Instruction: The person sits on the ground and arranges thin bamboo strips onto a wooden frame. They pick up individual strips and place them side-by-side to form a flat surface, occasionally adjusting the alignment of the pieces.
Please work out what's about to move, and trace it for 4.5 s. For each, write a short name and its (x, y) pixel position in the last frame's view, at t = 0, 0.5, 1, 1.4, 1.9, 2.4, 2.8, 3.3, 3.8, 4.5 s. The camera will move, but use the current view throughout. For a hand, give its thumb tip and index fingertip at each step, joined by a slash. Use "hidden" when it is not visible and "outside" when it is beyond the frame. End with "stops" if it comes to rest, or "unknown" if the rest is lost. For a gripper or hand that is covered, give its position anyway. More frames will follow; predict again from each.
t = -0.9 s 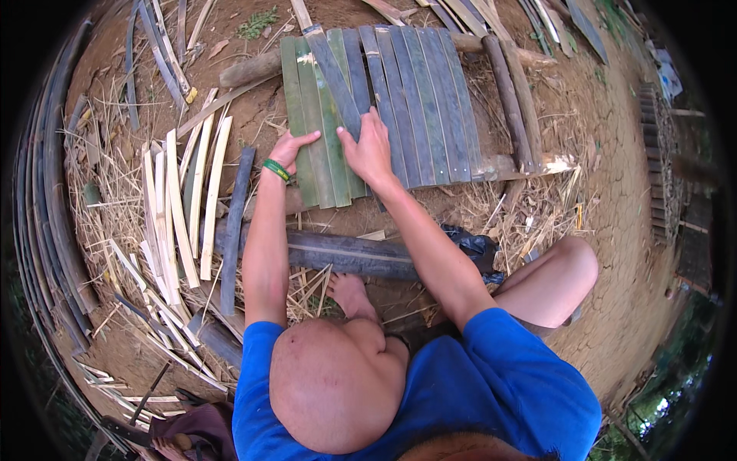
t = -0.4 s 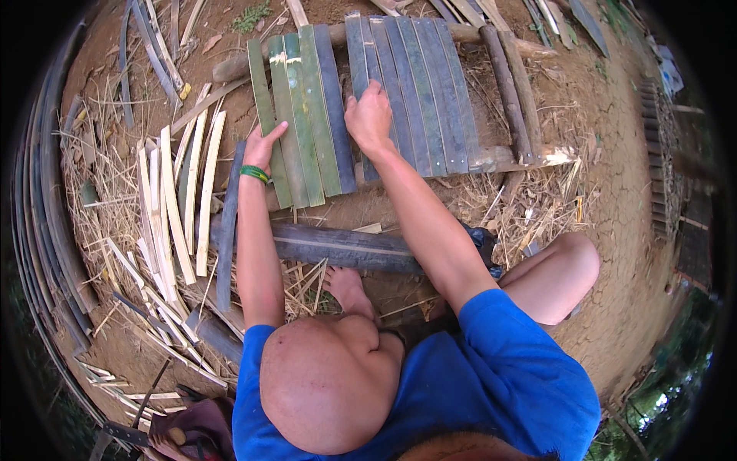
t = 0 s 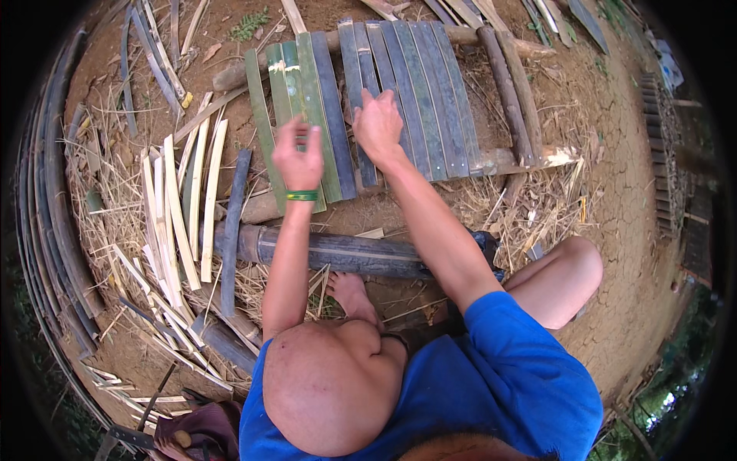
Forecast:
left hand: (317, 129)/(303, 115) (370, 143)/(357, 112) (373, 148)/(359, 113) (374, 150)/(360, 114) (364, 135)/(347, 106) (300, 137)/(252, 124) (305, 136)/(260, 123) (306, 135)/(261, 123) (308, 134)/(263, 122) (300, 139)/(283, 124)
right hand: (364, 107)/(369, 94) (374, 117)/(385, 100) (373, 115)/(383, 100) (375, 116)/(384, 99) (373, 115)/(380, 98) (337, 127)/(342, 108) (343, 132)/(344, 122) (342, 129)/(347, 116) (338, 129)/(346, 116) (325, 141)/(329, 125)

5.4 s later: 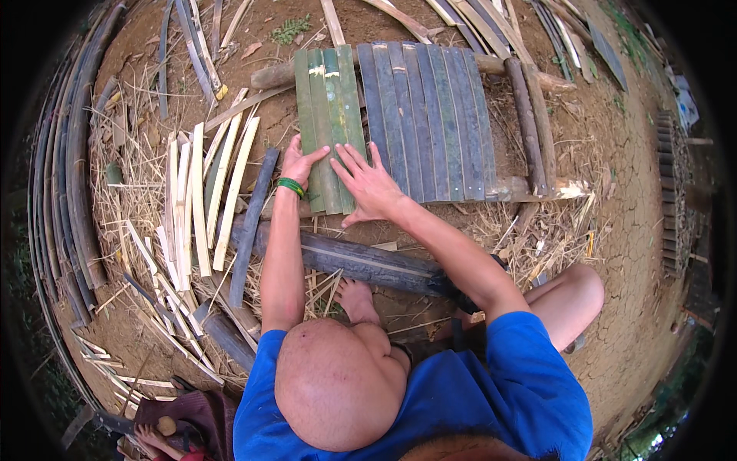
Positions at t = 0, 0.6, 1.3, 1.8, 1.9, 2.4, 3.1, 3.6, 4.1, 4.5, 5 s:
left hand: (328, 148)/(315, 132) (328, 152)/(316, 135) (335, 158)/(324, 143) (339, 157)/(329, 141) (339, 157)/(329, 141) (342, 155)/(331, 139) (324, 145)/(329, 146) (325, 148)/(329, 147) (383, 168)/(360, 127) unknown
right hand: (349, 221)/(337, 159) (342, 114)/(347, 85) (351, 51)/(341, 45) (356, 50)/(343, 44) (355, 49)/(342, 44) (357, 47)/(344, 43) (365, 216)/(348, 185) (350, 217)/(341, 180) (470, 115)/(492, 103) (461, 124)/(482, 106) (475, 121)/(478, 117)

